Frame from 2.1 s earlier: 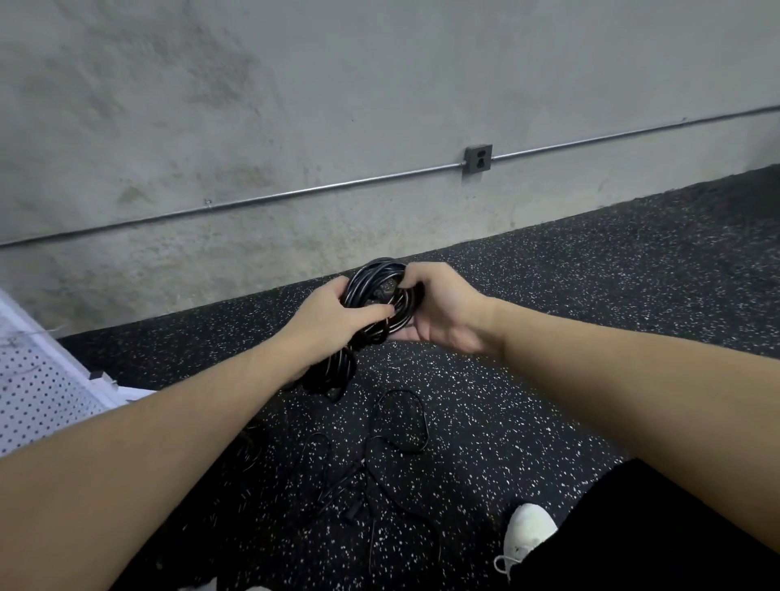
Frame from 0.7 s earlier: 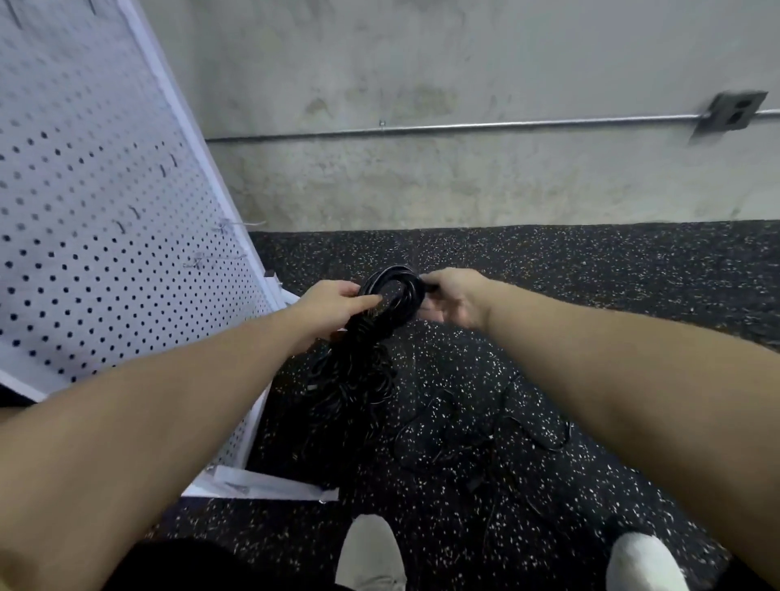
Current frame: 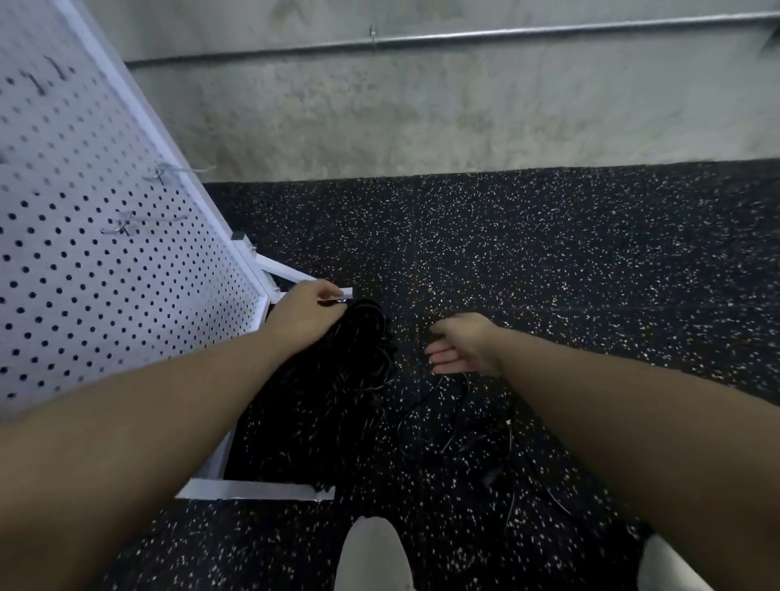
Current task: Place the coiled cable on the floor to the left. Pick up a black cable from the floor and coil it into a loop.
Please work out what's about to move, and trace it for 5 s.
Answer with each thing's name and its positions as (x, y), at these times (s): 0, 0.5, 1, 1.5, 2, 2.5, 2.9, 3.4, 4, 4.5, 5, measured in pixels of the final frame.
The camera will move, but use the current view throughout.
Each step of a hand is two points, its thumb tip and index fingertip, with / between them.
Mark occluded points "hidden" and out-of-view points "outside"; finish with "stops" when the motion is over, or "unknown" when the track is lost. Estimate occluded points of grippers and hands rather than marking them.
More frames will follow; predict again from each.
thin black power cord: (481, 439) (481, 439) (508, 435) (550, 422) (597, 329) (626, 336) (660, 332) (639, 316) (700, 282) (680, 269) (739, 239)
left hand: (349, 304)/(347, 297) (482, 405)/(481, 388) (467, 442)/(466, 444) (553, 366)/(541, 371) (687, 323)/(649, 244) (776, 225)/(767, 271) outside (776, 155)/(744, 200) outside/(670, 278) (699, 297)/(700, 304) outside
right hand: (432, 331)/(436, 333) (521, 414)/(517, 406) (534, 449)/(509, 418) (545, 389)/(527, 368) outside/(743, 233) outside outside/(724, 152) (678, 354)/(708, 394) outside/(776, 257) outside outside

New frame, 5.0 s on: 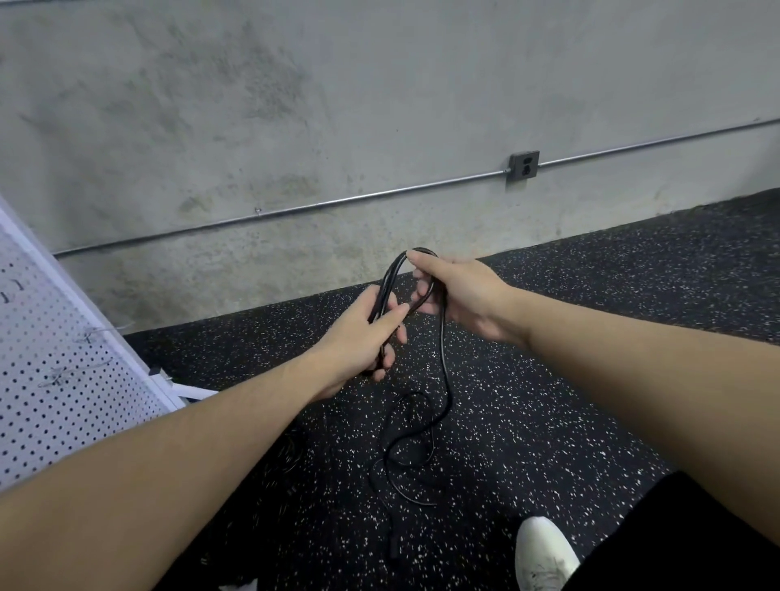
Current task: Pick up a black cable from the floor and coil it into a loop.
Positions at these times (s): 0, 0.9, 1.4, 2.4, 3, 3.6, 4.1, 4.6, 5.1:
thin black power cord: (402, 311) (354, 281) (343, 293) (396, 338) (399, 326) (400, 309) (350, 270) (389, 309) (408, 312)
left hand: (407, 301)/(401, 309) (377, 260)/(381, 238) (361, 259)/(359, 257) (420, 338)/(397, 360) (422, 353)/(390, 350) (434, 324)/(452, 316) (383, 265)/(390, 248) (398, 272)/(428, 325) (422, 335)/(410, 331)
right hand: (406, 255)/(416, 272) (391, 305)/(359, 321) (414, 387)/(437, 390) (423, 304)/(446, 297) (396, 271)/(421, 258) (414, 221)/(405, 240) (417, 385)/(435, 391) (392, 281)/(440, 283) (405, 260)/(433, 238)

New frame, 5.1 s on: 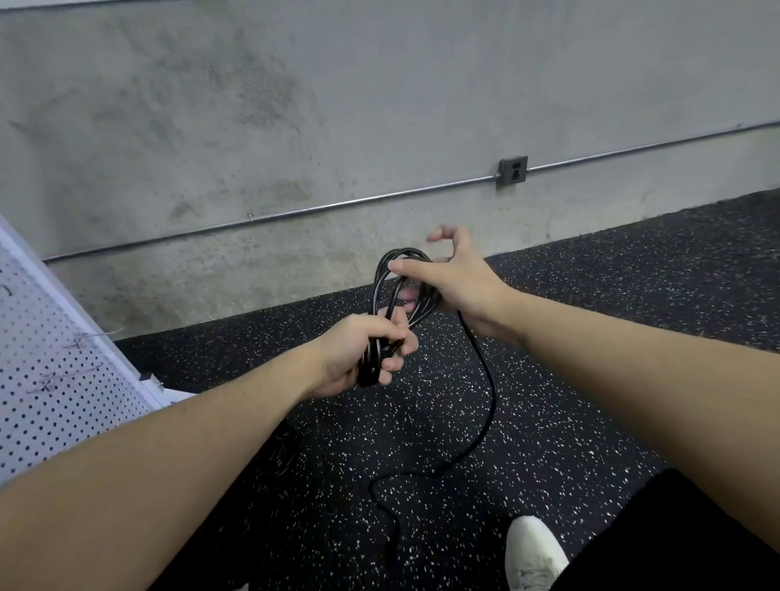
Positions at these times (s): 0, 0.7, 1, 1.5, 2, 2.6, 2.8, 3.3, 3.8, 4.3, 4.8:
thin black power cord: (394, 314) (373, 271) (337, 255) (331, 287) (387, 301) (407, 311) (410, 313) (405, 299) (389, 322) (393, 287) (382, 321)
left hand: (407, 337)/(395, 333) (400, 266)/(418, 272) (359, 245)/(377, 243) (358, 289)/(371, 288) (423, 328)/(415, 320) (435, 330)/(426, 341) (441, 324)/(436, 335) (419, 322)/(429, 296) (387, 349)/(379, 361) (406, 306)/(400, 292) (370, 298)/(377, 298)
right hand: (390, 264)/(418, 242) (414, 246)/(384, 309) (375, 319)/(393, 345) (404, 325)/(403, 332) (399, 278)/(405, 300) (401, 274)/(426, 237) (398, 273)/(413, 271) (410, 253)/(421, 257) (423, 271)/(438, 275) (419, 302)/(428, 324) (386, 333)/(378, 324)

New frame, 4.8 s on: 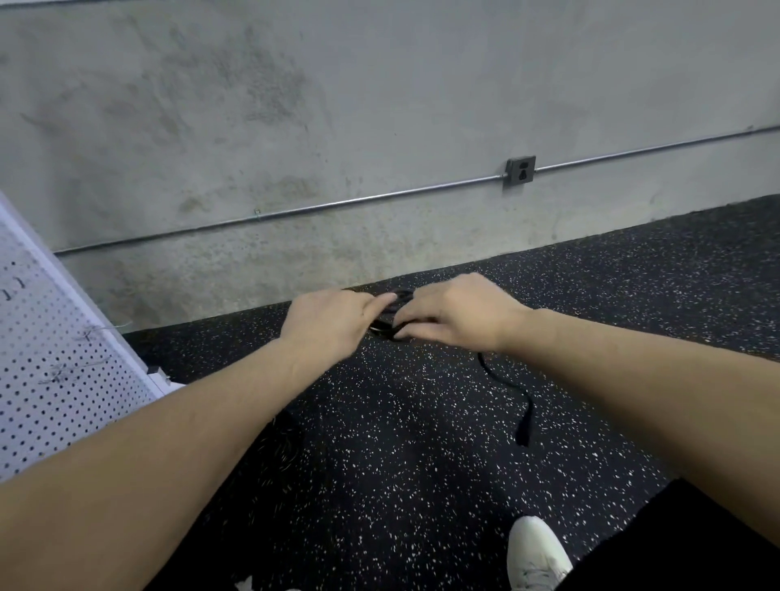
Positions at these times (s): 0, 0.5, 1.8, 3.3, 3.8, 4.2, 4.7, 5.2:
thin black power cord: (390, 319) (409, 356) (419, 358) (422, 334) (387, 297) (375, 311) (384, 294) (389, 297)
left hand: (378, 296)/(384, 296) (413, 349)/(363, 359) (428, 352)/(386, 358) (418, 321)/(410, 333) (387, 284)/(384, 274) (372, 295)/(372, 304) (379, 275)/(382, 275) (384, 278)/(385, 260)
right hand: (395, 331)/(386, 322) (405, 315)/(398, 313) (413, 328)/(406, 319) (424, 309)/(413, 312) (403, 335)/(398, 319) (399, 311)/(393, 287) (421, 258)/(429, 267) (413, 309)/(390, 282)

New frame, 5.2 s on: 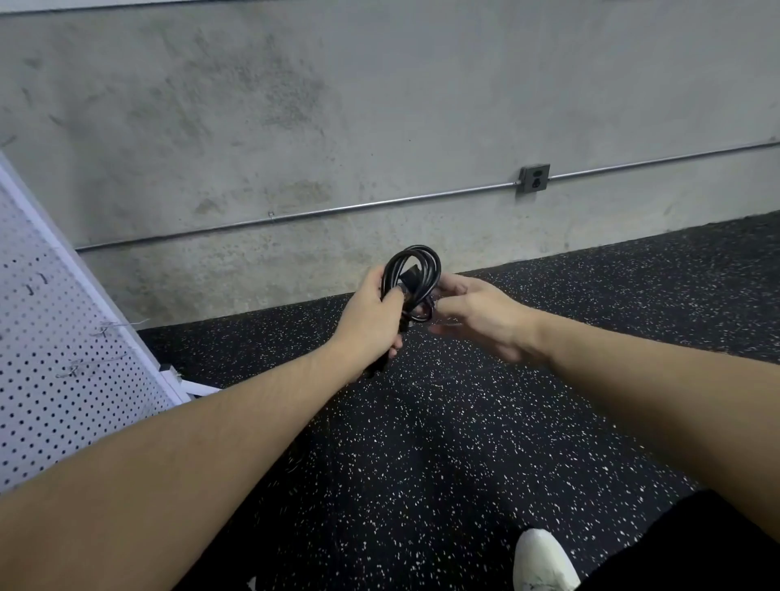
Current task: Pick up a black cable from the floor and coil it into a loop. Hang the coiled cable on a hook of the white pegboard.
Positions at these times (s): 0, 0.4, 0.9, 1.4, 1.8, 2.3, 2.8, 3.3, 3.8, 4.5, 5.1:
thick black cable bundle: hidden hidden hidden hidden hidden hidden (255, 456) (255, 433) (231, 391) (108, 180) outside
thin black power cord: (402, 302) (411, 305) (404, 313) (364, 331) (320, 362) (294, 427) (339, 462) (333, 465) stops
left hand: (398, 283)/(399, 265) (404, 286)/(410, 272) (397, 297)/(409, 292) (356, 305)/(372, 329) (312, 348)/(316, 356) (297, 400)/(279, 401) (277, 412)/(279, 409) (254, 436)/(246, 419) (240, 395)/(236, 386) (133, 179)/(115, 181) outside
right hand: (426, 315)/(404, 287) (422, 284)/(417, 279) (435, 289)/(426, 245) (371, 267)/(372, 257) (301, 289)/(321, 287) (267, 377)/(275, 378) (324, 440)/(316, 429) (278, 408)/(292, 413) (249, 357)/(262, 364) (112, 149)/(123, 157) outside

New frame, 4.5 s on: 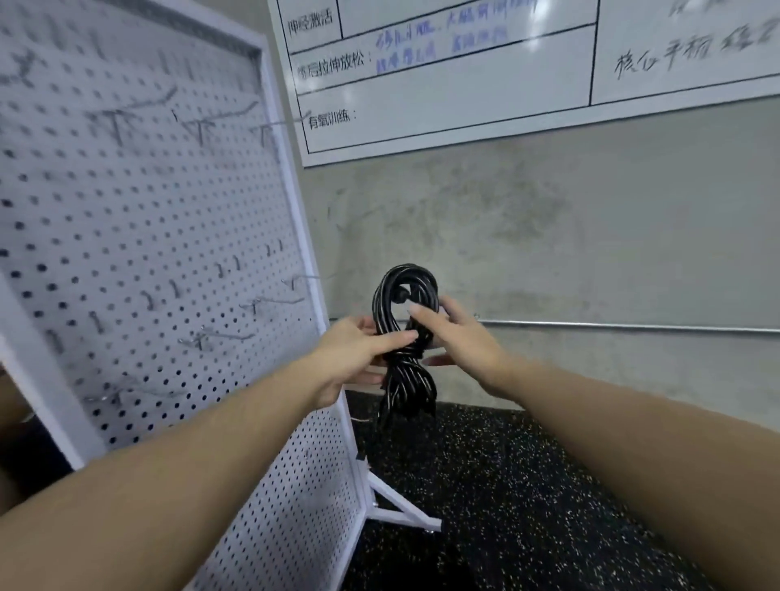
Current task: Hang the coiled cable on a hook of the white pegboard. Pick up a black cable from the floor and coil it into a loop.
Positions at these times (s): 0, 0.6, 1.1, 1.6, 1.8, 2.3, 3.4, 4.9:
thick black cable bundle: (405, 341) (373, 184) (329, 144) (309, 175) (307, 183) (311, 154) stops
black coiled cable bundle: hidden hidden hidden hidden hidden hidden (429, 559) (349, 188)
left hand: (418, 335)/(398, 327) (392, 164)/(359, 158) (344, 122)/(308, 114) (340, 148)/(298, 154) (340, 163)/(293, 155) (394, 273)/(371, 243) (424, 570)/(418, 541) (354, 190)/(302, 156)
right hand: (408, 306)/(408, 305) (379, 121)/(384, 141) (332, 82)/(333, 98) (321, 132)/(311, 154) (324, 140)/(312, 164) (404, 262)/(406, 271) (435, 561)/(440, 552) (353, 236)/(368, 200)

